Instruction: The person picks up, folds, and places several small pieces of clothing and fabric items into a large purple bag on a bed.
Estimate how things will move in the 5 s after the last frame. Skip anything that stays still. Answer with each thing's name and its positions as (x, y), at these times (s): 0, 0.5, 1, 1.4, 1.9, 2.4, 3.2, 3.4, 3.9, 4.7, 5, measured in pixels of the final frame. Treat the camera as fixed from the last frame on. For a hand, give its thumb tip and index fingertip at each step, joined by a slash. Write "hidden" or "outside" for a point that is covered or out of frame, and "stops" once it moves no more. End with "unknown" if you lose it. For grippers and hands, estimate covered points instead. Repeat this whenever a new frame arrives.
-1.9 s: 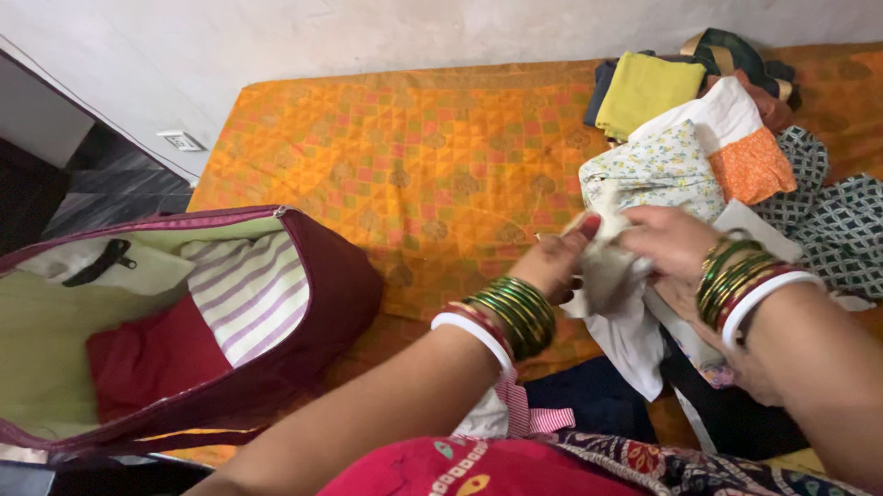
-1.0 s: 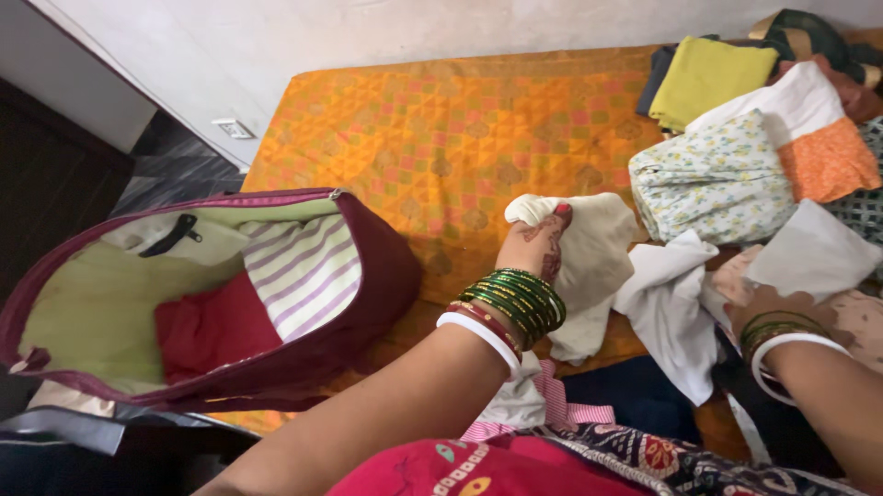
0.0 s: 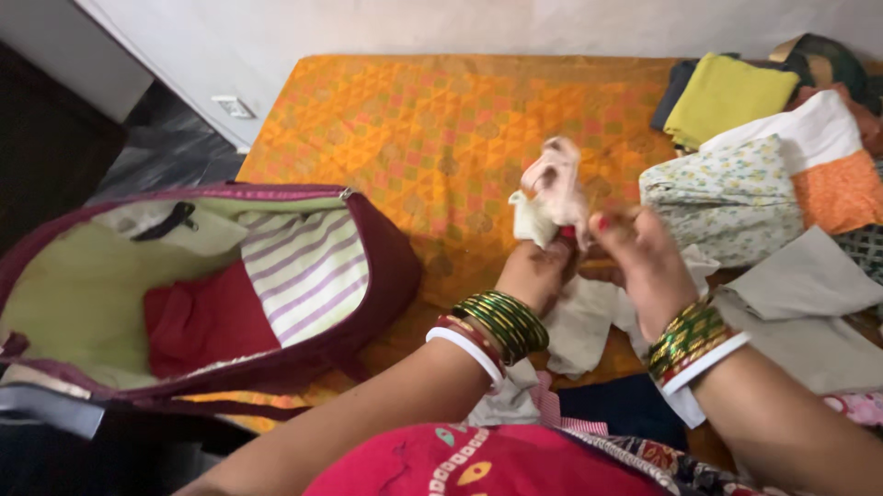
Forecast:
small cream garment: (574, 310) (555, 288) (523, 285) (533, 265) (581, 323) (591, 306) (580, 331) (581, 326) (581, 352) stops
peach patterned garment: (556, 186) (592, 200) (575, 249) (567, 271) (554, 294) (559, 286) (543, 278) (536, 275) (507, 286) (510, 311) (511, 324)
folded pale grey cloth: (807, 351) (807, 351) (807, 351) (807, 351) (807, 351) (790, 332) (584, 246) stops
white ribbed garment: (669, 324) (669, 324) (669, 324) (669, 324) (669, 324) (669, 324) (659, 314) (668, 317) (656, 295) (526, 253) (545, 280)
left hand: (570, 239)/(578, 240) (484, 196)/(550, 217) (518, 232)/(513, 239) (538, 247)/(533, 247) (547, 255)/(544, 263) (548, 245)/(557, 247) (523, 238)/(523, 219) (519, 231)/(529, 229) (464, 286)/(456, 290) (472, 186)/(555, 191) (476, 157)/(580, 172)
right hand: (592, 224)/(587, 229) (591, 218)/(585, 224) (592, 212)/(583, 206) (578, 212)/(569, 226) (614, 233)/(579, 256) (735, 364)/(771, 326) (651, 302)/(684, 289) (661, 318)/(684, 297) (699, 258)/(690, 266) (603, 242)/(601, 256) (651, 227)/(623, 216)

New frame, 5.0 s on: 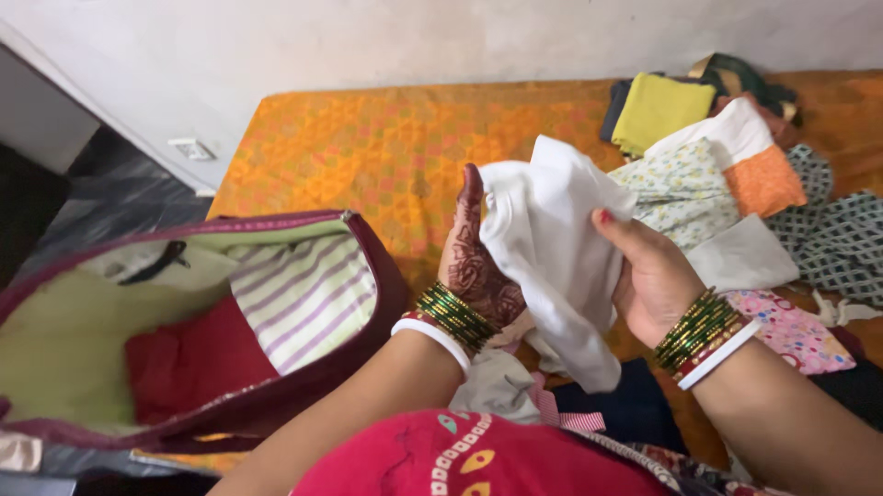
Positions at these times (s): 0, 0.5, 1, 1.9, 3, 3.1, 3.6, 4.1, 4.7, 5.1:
left hand: (464, 171)/(550, 176) (497, 163)/(507, 140) (426, 169)/(470, 138) (516, 236)/(493, 209) (430, 148)/(450, 102) (423, 139)/(440, 95) (317, 159)/(379, 141) (376, 55)/(431, 78) (181, 116)/(442, 203) (126, 166)/(255, 170)
right hand: (611, 216)/(585, 211) (635, 226)/(683, 166) (498, 325)/(519, 264) (519, 303)/(539, 235) (553, 351)/(560, 315) (546, 351)/(546, 321) (668, 274)/(711, 201) (472, 324)/(478, 240) (388, 278)/(392, 257) (366, 143)/(358, 121)

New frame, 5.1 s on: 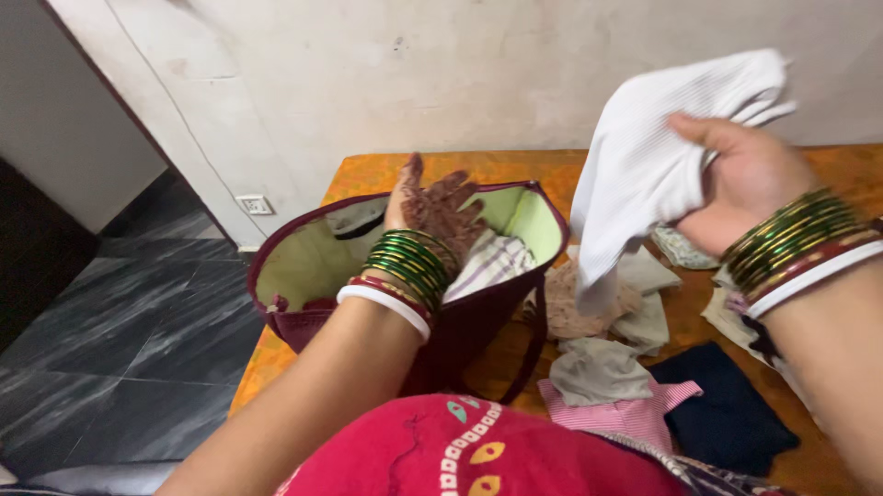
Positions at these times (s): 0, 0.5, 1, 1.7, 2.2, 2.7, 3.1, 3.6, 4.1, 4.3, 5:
white ribbed garment: (648, 158) (521, 184) (483, 246) (506, 285) (494, 286) (491, 285) (486, 299) (498, 293) (444, 279) stops
small crumpled white cloth: (600, 372) (600, 372) (600, 372) (600, 372) (600, 372) (600, 372) (600, 372) (600, 372) (600, 372) (600, 372) (576, 391)
left hand: (412, 155)/(469, 171) (403, 202)/(440, 226) (421, 186)/(447, 199) (460, 281)/(466, 268) (455, 270)/(458, 255) (494, 336)/(504, 275) (491, 336)/(497, 271) (501, 328)/(507, 265) (549, 247)/(534, 244) (644, 238)/(627, 236) (546, 341)/(537, 336)
right hand: (676, 116)/(638, 115) (533, 128)/(510, 129) (467, 244)/(470, 255) (510, 271)/(537, 279) (486, 336)/(484, 315) (498, 314)/(512, 317) (517, 307)/(522, 297) (545, 270)/(544, 267) (642, 281)/(636, 278) (669, 294)/(667, 291) (747, 313)/(748, 307)

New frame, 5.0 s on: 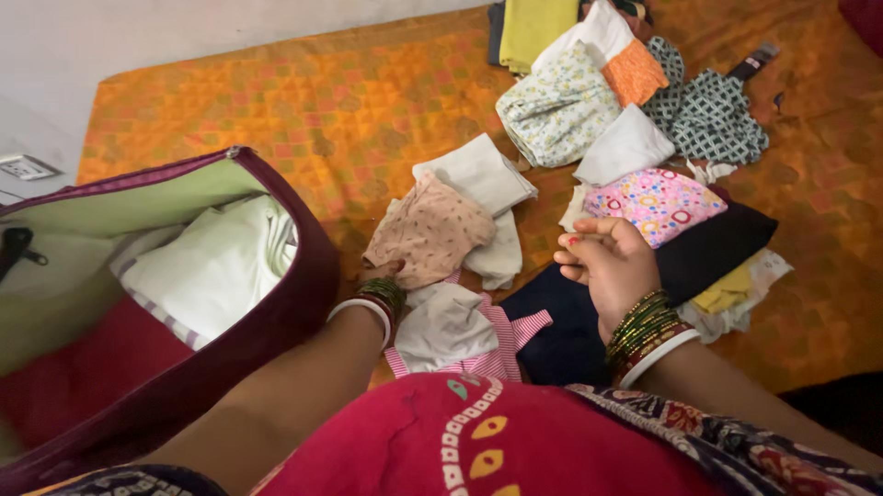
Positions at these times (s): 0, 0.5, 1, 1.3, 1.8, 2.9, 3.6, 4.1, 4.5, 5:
small crumpled white cloth: (444, 327) (451, 306) (480, 254) (546, 244) hidden (543, 353) stops
pink striped garment: (490, 351) (490, 351) (490, 351) (457, 335) (479, 299) (331, 128) (122, 3) (319, 136) (442, 174) outside
left hand: (405, 282)/(395, 277) (459, 295)/(457, 288) (459, 253)/(475, 253) (440, 347)/(420, 317) (426, 267)/(437, 234) (241, 19)/(375, 37) outside outside (355, 3)/outside outside
right hand: (573, 238)/(576, 228) (566, 240)/(568, 231) (488, 271)/(487, 243) (561, 219)/(572, 209) (489, 246)/(492, 222) outside (210, 43)/outside (373, 11)/outside (471, 10)/outside (553, 108)/(572, 63)

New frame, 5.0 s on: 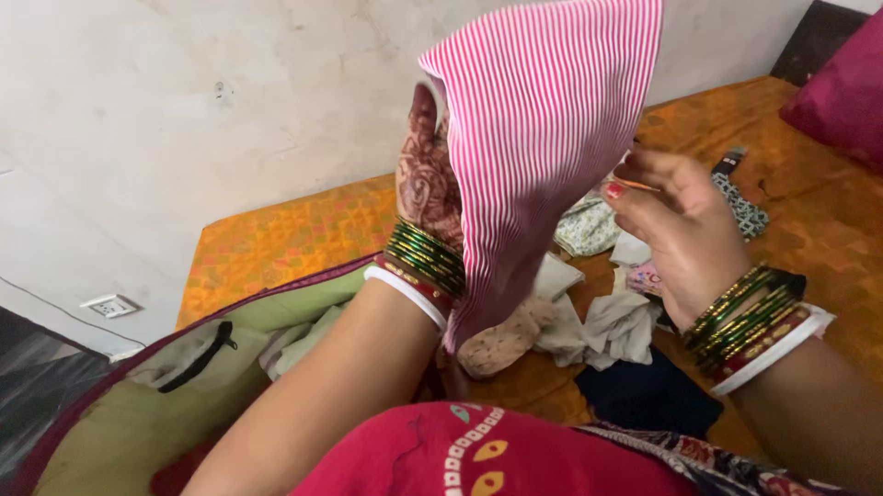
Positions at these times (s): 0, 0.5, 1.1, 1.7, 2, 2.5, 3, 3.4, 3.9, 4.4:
pink striped garment: (538, 145) (588, 233) (598, 218) (597, 248) (557, 206) (500, 205) (535, 224) (526, 217) (432, 260) (314, 328)
left hand: (444, 104)/(491, 86) (496, 162)/(526, 143) (528, 143)/(536, 136) (501, 184)/(506, 184) (502, 251)/(527, 262) (489, 236)/(502, 238) (483, 222)/(484, 214) (477, 214)/(469, 201) (381, 225)/(373, 212) (244, 347)/(243, 318)
right hand: (624, 189)/(628, 165) (645, 183)/(642, 171) (647, 154)/(644, 126) (595, 182)/(617, 201) (566, 124)/(538, 148) (538, 82)/(483, 122) (605, 131)/(565, 148) (639, 144)/(582, 167) (503, 232)/(470, 194) (377, 298)/(341, 257)

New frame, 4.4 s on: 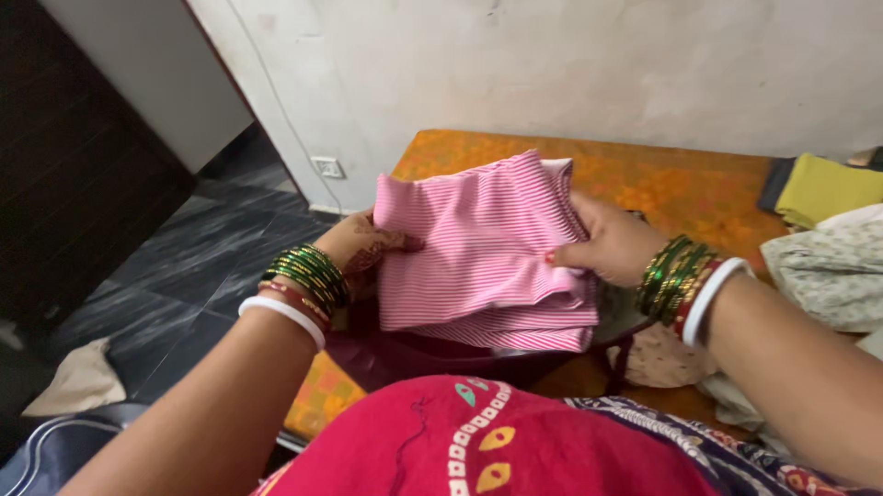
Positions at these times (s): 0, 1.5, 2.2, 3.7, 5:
pink striped garment: (483, 255) (435, 312) (426, 316) (455, 330) (454, 355)
left hand: (415, 239)/(421, 214) (354, 303)/(386, 285) (366, 371)/(399, 348) (424, 348)/(451, 299) (456, 369)/(475, 275)
right hand: (546, 257)/(529, 201) (464, 302)/(461, 247) (464, 308)/(469, 295) (491, 350)/(459, 275) (522, 350)/(496, 276)

